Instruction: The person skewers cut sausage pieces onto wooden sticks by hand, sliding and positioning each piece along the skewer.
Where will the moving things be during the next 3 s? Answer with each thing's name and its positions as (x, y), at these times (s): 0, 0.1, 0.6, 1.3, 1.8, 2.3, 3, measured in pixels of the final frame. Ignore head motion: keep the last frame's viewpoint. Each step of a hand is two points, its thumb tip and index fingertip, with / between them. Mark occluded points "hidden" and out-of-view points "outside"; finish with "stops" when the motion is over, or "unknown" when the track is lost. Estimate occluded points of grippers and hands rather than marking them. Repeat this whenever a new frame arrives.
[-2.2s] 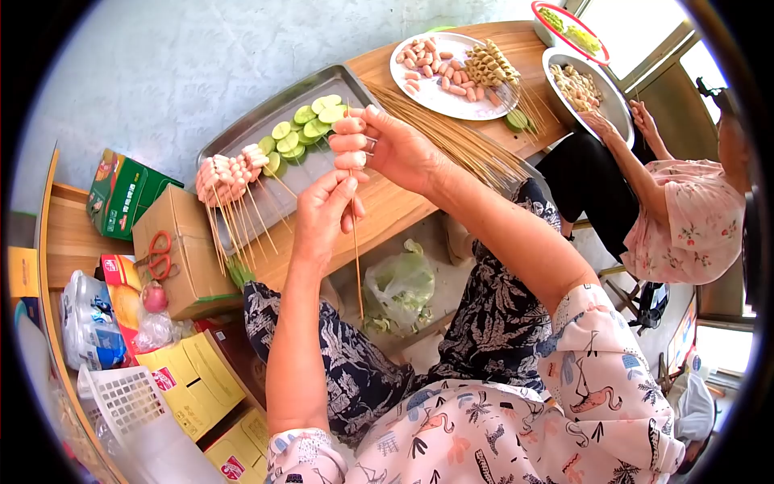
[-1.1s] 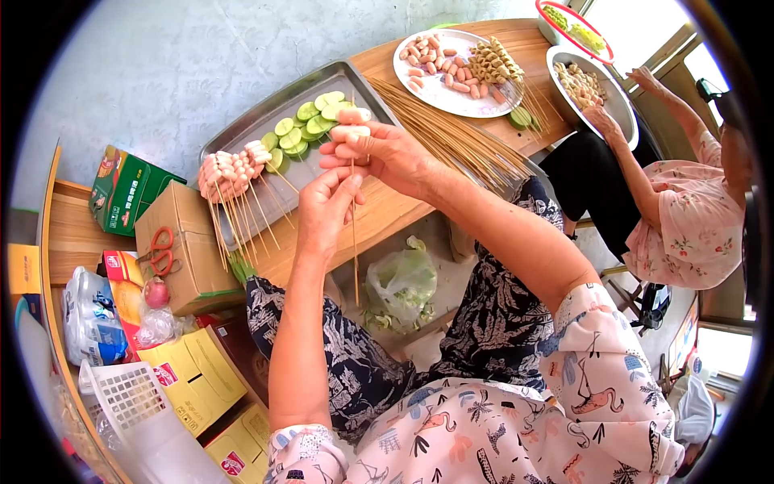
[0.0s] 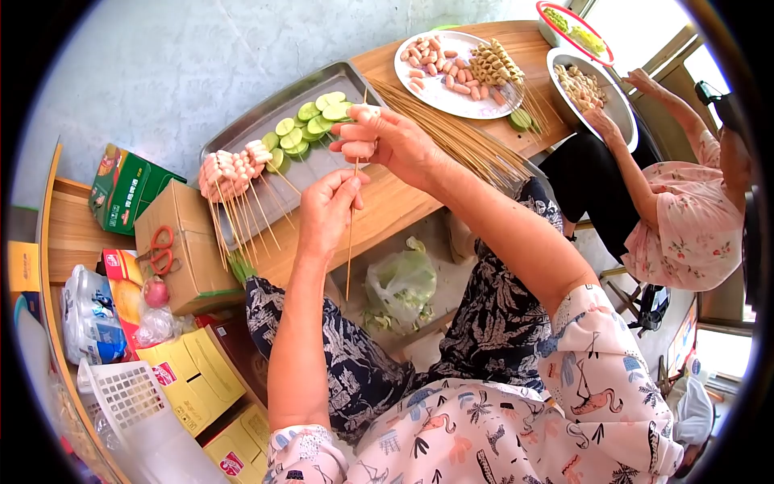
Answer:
left hand: (356, 180)/(366, 183) (358, 181)/(368, 183) (355, 178)/(365, 182) (358, 176)/(366, 173) (354, 172)/(361, 164) stops
right hand: (363, 115)/(348, 117) (369, 110)/(351, 116) (360, 120)/(343, 126) (356, 129)/(339, 131) (374, 114)/(346, 123) (426, 103)/(421, 105) (451, 73)/(450, 71)

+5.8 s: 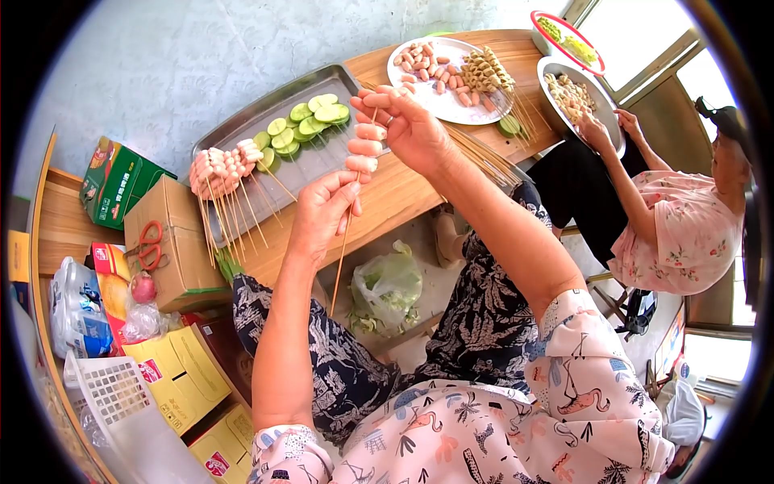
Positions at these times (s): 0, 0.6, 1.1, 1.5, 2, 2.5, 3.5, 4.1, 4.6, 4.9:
wooden skewer with sausage pieces: (357, 184) (354, 185) (355, 185) (354, 185) (348, 177) (303, 162) (213, 190) stops
small pink sausage piece: (376, 100) (372, 104) (373, 107) (372, 110) (351, 111) (227, 137) (163, 184) hidden hidden hidden
left hand: (357, 183)/(368, 180) (355, 183)/(365, 181) (356, 185)/(366, 180) (357, 184)/(366, 181) (346, 178)/(355, 172) (286, 172)/(288, 165) (252, 182)/(243, 169) (240, 234)/(252, 236) (252, 312)/(249, 342) (260, 307)/(259, 340)
right hand: (394, 90)/(372, 95) (386, 98)/(374, 99) (386, 95)/(367, 100) (390, 97)/(359, 104) (381, 107)/(361, 116) (319, 228)/(315, 219) (248, 183)/(250, 192) (341, 167)/(339, 160) (379, 190)/(378, 188) (375, 201)/(374, 197)

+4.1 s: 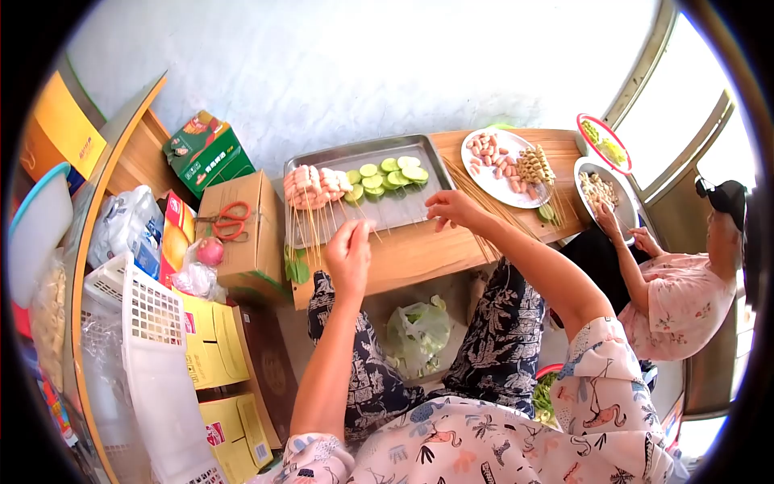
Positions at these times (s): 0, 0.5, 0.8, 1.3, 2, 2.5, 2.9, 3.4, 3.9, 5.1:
bare wooden skewer: hidden hidden hidden hidden (495, 246) (524, 254) (492, 260) (488, 214) (528, 146) (518, 132)
left hand: (364, 226)/(371, 231) (350, 286)/(342, 306) (359, 283)/(350, 307) (362, 276)/(364, 274) (370, 276)/(370, 273) (373, 277)/(372, 275) (448, 237)/(452, 230) (463, 215)/(469, 215) (453, 224)/(456, 226) (464, 239)/(465, 238)
right hand: (430, 211)/(427, 207) (448, 237)/(446, 236) (443, 244)/(442, 242) (519, 204)/(516, 203) (514, 273)/(514, 278) (541, 284)/(536, 290) (516, 277)/(513, 286) (508, 220)/(497, 210) (541, 156)/(537, 154) (532, 135)/(529, 134)

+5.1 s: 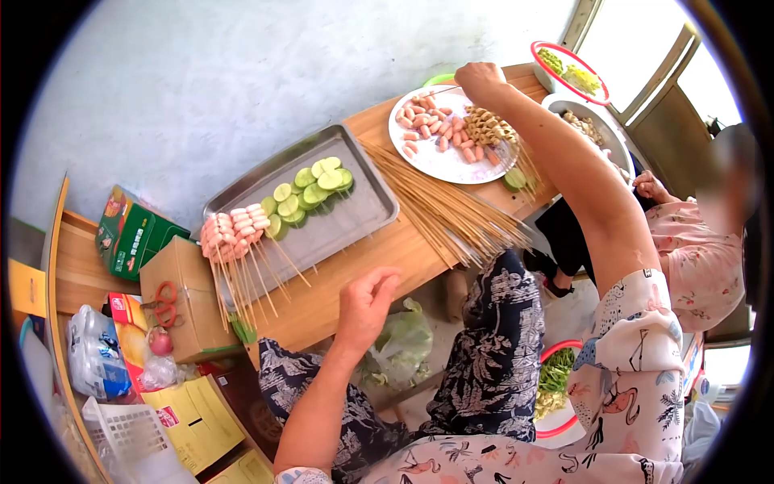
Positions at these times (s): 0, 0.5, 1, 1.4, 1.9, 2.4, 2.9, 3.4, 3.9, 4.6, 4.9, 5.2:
bare wooden skewer: (450, 88) (426, 94) (455, 108) (439, 103) (435, 95) (441, 110) (452, 96) (457, 117) (436, 103) (435, 111) (415, 119) (427, 117)
left hand: (394, 280)/(396, 274) (392, 280)/(393, 274) (396, 288)/(395, 281) (393, 289)/(393, 283) (394, 292)/(393, 285) (396, 295)/(395, 288) (398, 297)/(397, 290) (400, 297)/(399, 290) (402, 298)/(399, 291) (397, 302)/(396, 295) (390, 298)/(389, 290) (388, 298)/(386, 289)
right hand: (471, 88)/(467, 87) (443, 92)/(442, 92) (466, 95)/(465, 98) (455, 90)/(453, 90) (450, 89)/(449, 91) (464, 107)/(454, 105) (473, 93)/(470, 94) (473, 104)/(472, 107) (450, 102)/(449, 101) (453, 106)/(450, 104) (427, 120)/(427, 116) (442, 108)/(443, 106)

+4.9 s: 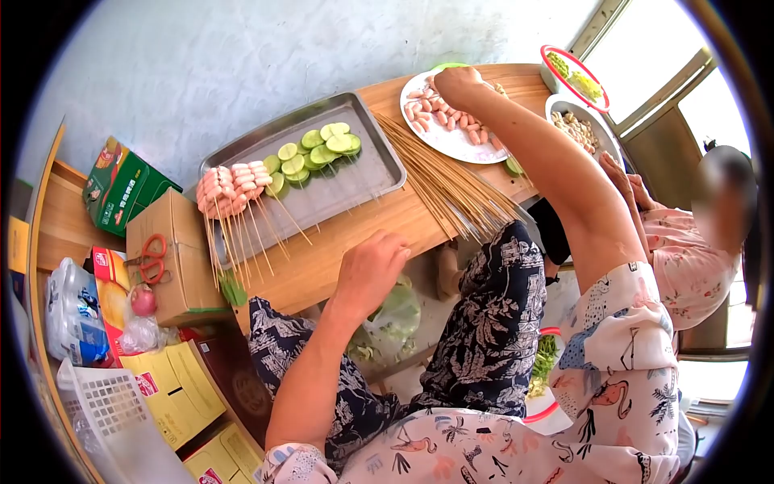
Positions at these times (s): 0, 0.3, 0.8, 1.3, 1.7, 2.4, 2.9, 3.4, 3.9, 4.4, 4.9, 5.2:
bare wooden skewer: (434, 93) (449, 92) (462, 87) (473, 102) (467, 91) (460, 125) (298, 274) (235, 314) (246, 312) (239, 313) (216, 299) (216, 304)
left hand: (405, 253)/(402, 246) (403, 253)/(400, 245) (403, 246)/(402, 242) (408, 249)/(407, 243) (406, 245)/(406, 239) (392, 240)/(397, 235) (286, 283)/(305, 280) (223, 310)/(237, 307) (233, 307)/(247, 301) (227, 314)/(242, 305) (206, 293)/(215, 286) (207, 300)/(216, 293)
right hand: (445, 95)/(445, 92) (465, 86)/(464, 84) (481, 90)/(479, 90) (493, 99)/(487, 99) (489, 93)/(487, 93) (491, 137)/(471, 120) (388, 313)/(377, 295) (405, 326)/(404, 320) (382, 324)/(385, 320) (364, 248)/(371, 252) (374, 247)/(375, 201) (375, 254)/(377, 209)

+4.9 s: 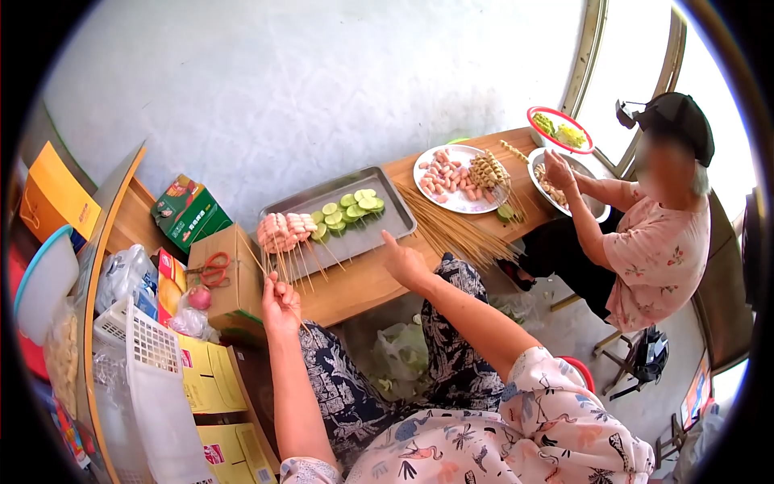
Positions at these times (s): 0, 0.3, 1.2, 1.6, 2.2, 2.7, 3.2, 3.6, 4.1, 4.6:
bare wooden skewer: (272, 283) (273, 283) (278, 276) (283, 273) (299, 270) (298, 269) (300, 261) (297, 263) (292, 267) (278, 280)
small pink sausage piece: hidden hidden hidden hidden hidden hidden hidden hidden (425, 178) (392, 236)
left hand: (266, 278)/(274, 273) (267, 280)/(275, 275) (273, 274)/(283, 269) (278, 270)/(288, 265) (293, 266)/(303, 261) stops
right hand: (388, 264)/(388, 231) (389, 271)/(391, 239) (395, 263)/(391, 262) (485, 196)/(479, 244) (446, 251)/(437, 260) (437, 206)/(435, 202) (425, 192)/(423, 184) (424, 190)/(421, 184) (426, 186)/(424, 183) (396, 231)/(392, 233)

